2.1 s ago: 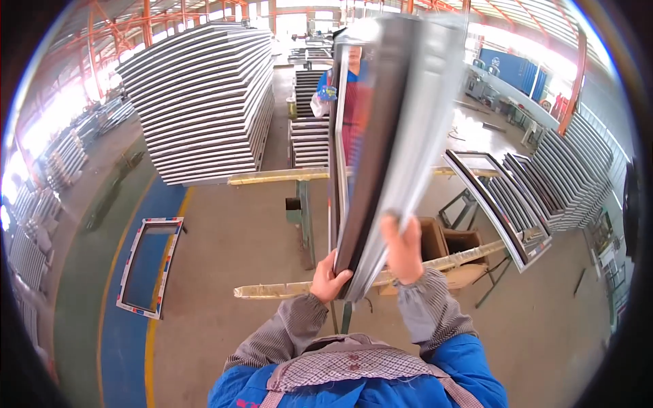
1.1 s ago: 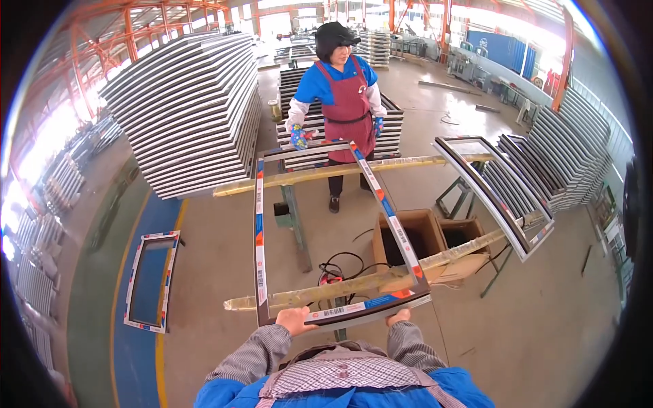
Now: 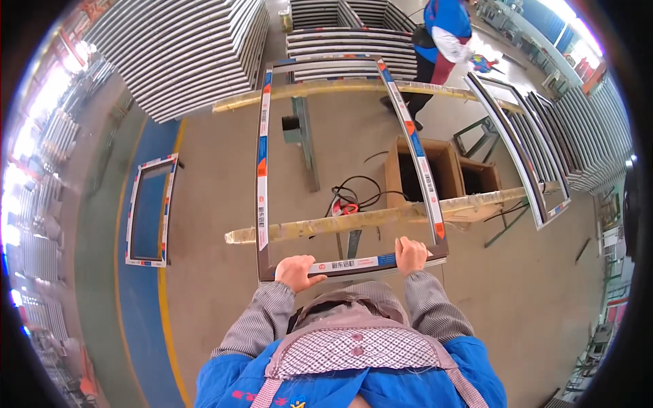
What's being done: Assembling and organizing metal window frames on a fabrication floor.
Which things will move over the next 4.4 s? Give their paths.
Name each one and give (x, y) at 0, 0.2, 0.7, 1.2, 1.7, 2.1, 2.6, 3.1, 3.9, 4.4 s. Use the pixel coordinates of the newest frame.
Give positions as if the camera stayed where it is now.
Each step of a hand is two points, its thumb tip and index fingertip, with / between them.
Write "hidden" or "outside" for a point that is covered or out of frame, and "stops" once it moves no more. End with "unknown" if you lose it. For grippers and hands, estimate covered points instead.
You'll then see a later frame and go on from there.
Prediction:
red double-ended roller tool: (345, 208) (345, 208) (337, 211) (336, 224) (350, 202) (323, 218) (313, 261) (319, 254) (327, 242) (334, 231)
red-handled scissors: (338, 209) (338, 209) (336, 221) (334, 235) (353, 214) (333, 244) (327, 289) (335, 281) (342, 271) (341, 261)
black rubber sealing strip: (359, 192) (359, 192) (359, 192) (359, 192) (359, 192) (359, 192) (352, 209) (349, 214) (396, 104) (434, 94)
left hand: (323, 277)/(310, 266) (310, 251)/(305, 252) (306, 250)/(303, 252) (306, 253)/(303, 255) (321, 234)/(320, 235) (316, 208)/(321, 210) (303, 249)/(311, 249) (312, 247)/(319, 246) (323, 234)/(326, 233) (335, 224)/(336, 223)
right hand: (399, 240)/(403, 247) (393, 228)/(397, 231) (340, 214)/(346, 210) (331, 222)/(336, 216) (359, 216)/(362, 214) (348, 238)/(336, 216) (345, 220)/(343, 218) (353, 221)/(348, 219) (422, 52)/(420, 53) (469, 48)/(460, 43)

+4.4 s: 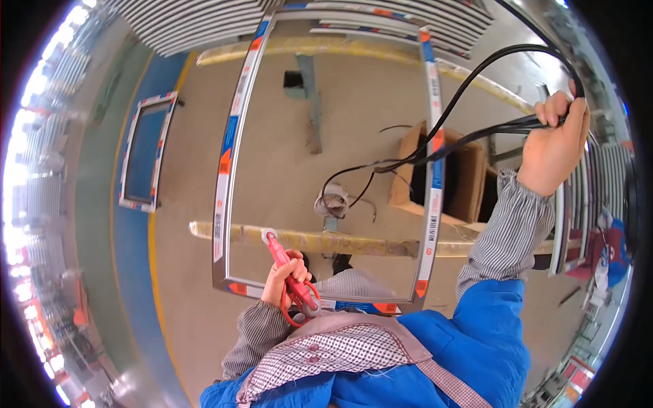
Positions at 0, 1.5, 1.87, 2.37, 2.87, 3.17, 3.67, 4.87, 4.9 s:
red double-ended roller tool: (291, 271) (303, 274) (308, 259) (305, 265) (303, 267) (303, 269) (305, 273) (317, 284) (313, 284)
red-handled scissors: (296, 296) (296, 283) (303, 269) (300, 275) (303, 283) (303, 285) (302, 287) (299, 322) (296, 320)
black rubber sealing strip: (488, 128) (447, 379) (451, 370) (445, 373) (442, 365) (439, 362) (442, 356) (337, 317) (335, 314)
left hand: (295, 260)/(299, 256) (310, 244)/(310, 258) (319, 237)/(316, 254) (311, 241)/(310, 248) (312, 249)/(310, 256) (311, 252)/(310, 259) (313, 252)/(311, 259) (339, 290)/(347, 279) (331, 285)/(337, 276)
right hand: (578, 101)/(566, 81) outside/(502, 403) (501, 396)/(502, 391) (498, 395)/(499, 390) (495, 391)/(496, 387) (494, 390)/(494, 384) (499, 389)/(500, 383) (345, 324)/(353, 315) (335, 319)/(342, 310)

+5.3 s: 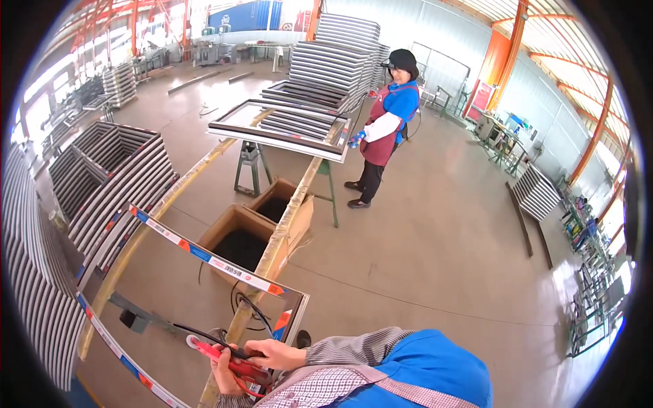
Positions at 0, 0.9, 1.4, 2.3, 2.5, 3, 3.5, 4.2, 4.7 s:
red double-ended roller tool: (227, 360) (225, 354) (228, 353) (231, 355) (232, 353) (232, 357) (233, 356) (211, 350) (215, 346)
red-handled scissors: (246, 382) (244, 378) (243, 375) (246, 377) (247, 376) (249, 378) (247, 377) (230, 371) (230, 362)
black rubber sealing strip: (240, 349) (234, 340) (235, 338) (237, 338) (238, 337) (241, 339) (241, 340) (224, 333) (230, 327)
left hand: (226, 350)/(221, 344) (229, 345)/(225, 341) (228, 342)/(225, 338) (237, 346)/(236, 344) (238, 345)/(236, 343) (237, 347)/(234, 343) (239, 346)/(237, 345) (217, 342)/(214, 340) (220, 338)/(216, 333)
right hand: (251, 360)/(249, 354) (245, 355)/(231, 344) (248, 355)/(237, 344) (251, 356)/(241, 346) (251, 355)/(240, 343) (251, 357)/(242, 348) (251, 359)/(244, 348) (312, 300)/(312, 294) (344, 244)/(322, 243)

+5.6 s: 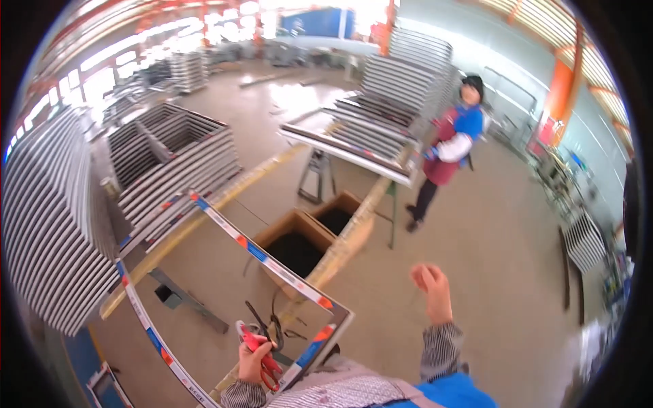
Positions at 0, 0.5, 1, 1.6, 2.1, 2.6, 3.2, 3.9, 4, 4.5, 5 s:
red double-ended roller tool: (258, 349) (265, 341) (230, 326) (242, 309) (258, 308) (271, 308) (356, 393) hidden hidden (296, 404) outside
red-handled scissors: (267, 373) (272, 367) (245, 349) (243, 326) hidden hidden outside hidden hidden hidden hidden
black rubber sealing strip: (273, 331) (279, 323) (257, 321) (262, 318) (287, 293) (293, 320) (374, 375) outside outside (306, 391) (305, 400)
left hand: (264, 344)/(262, 341) (271, 339)/(269, 336) (241, 322)/(235, 313) (254, 311)/(249, 315) (284, 309)/(285, 314) (275, 311)/(270, 312) (370, 393)/(366, 380) unknown
right hand: (424, 267)/(417, 268) (411, 271)/(404, 271) (477, 223)/(480, 210) (354, 306)/(350, 310) (316, 317)/(313, 324) (341, 308)/(339, 312) (380, 371)/(376, 379) (400, 299)/(396, 302) (360, 340)/(356, 345) (308, 378)/(303, 382) (333, 349)/(331, 353)

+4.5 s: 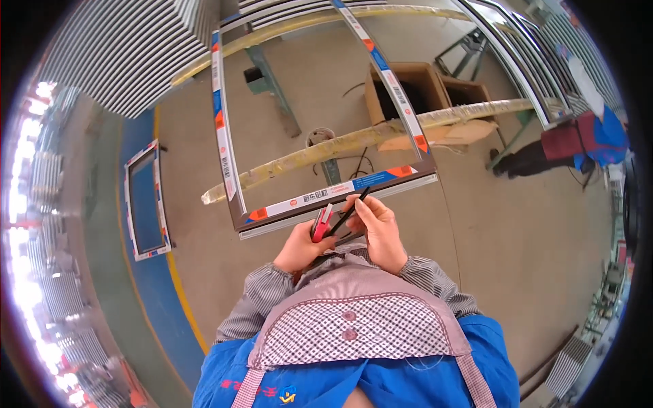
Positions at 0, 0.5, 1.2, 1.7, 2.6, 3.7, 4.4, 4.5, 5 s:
red double-ended roller tool: (320, 226) (258, 244) (244, 232) (255, 231) (306, 223) (396, 184) (259, 220) (265, 221) (346, 200)
red-handled scissors: hidden hidden hidden hidden (328, 252) (271, 251) (211, 235) (207, 237) (233, 262)
black rubber sealing strip: (344, 217) (330, 231) (318, 217) (323, 216) (320, 198) (320, 221) (241, 229) (247, 229) (254, 232)
left hand: (336, 240)/(332, 234) (266, 253)/(262, 248) (258, 242)/(256, 239) (263, 242)/(262, 238) (289, 210)/(300, 208) (278, 241)/(271, 241) (206, 234)/(206, 230) (208, 236)/(208, 234) (218, 245)/(215, 236)
right hand: (359, 203)/(350, 204) (395, 200)/(389, 202) (386, 194)/(378, 199) (393, 190)/(381, 195) (328, 246)/(323, 236) (405, 178)/(374, 192) (272, 219)/(253, 227) (270, 221)/(254, 228) (357, 197)/(335, 201)

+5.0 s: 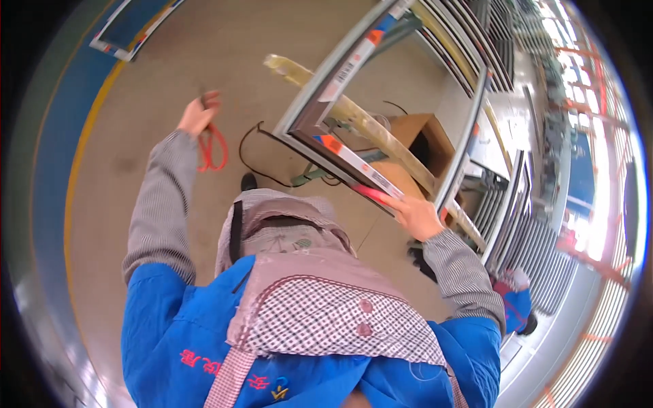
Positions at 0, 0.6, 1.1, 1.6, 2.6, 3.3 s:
red double-ended roller tool: (386, 200) (401, 198) (333, 110) (335, 116) stops
red-handled scissors: (209, 138) (228, 106) (294, 50) (222, 171) (234, 109) (215, 141)
black rubber sealing strip: (267, 135) (267, 135) (267, 135) (267, 135) (256, 151) (257, 149)
left hand: (214, 108)/(216, 95) (243, 54)/(263, 58) (341, 22)/(347, 40) (257, 127)/(263, 134) (252, 142)/(252, 146) (254, 142)/(258, 147)
right hand: (400, 209)/(384, 195) (404, 225)/(412, 211) (330, 138)/(350, 117) (216, 157)/(214, 160) (247, 130)/(232, 96) (220, 135)/(201, 131)

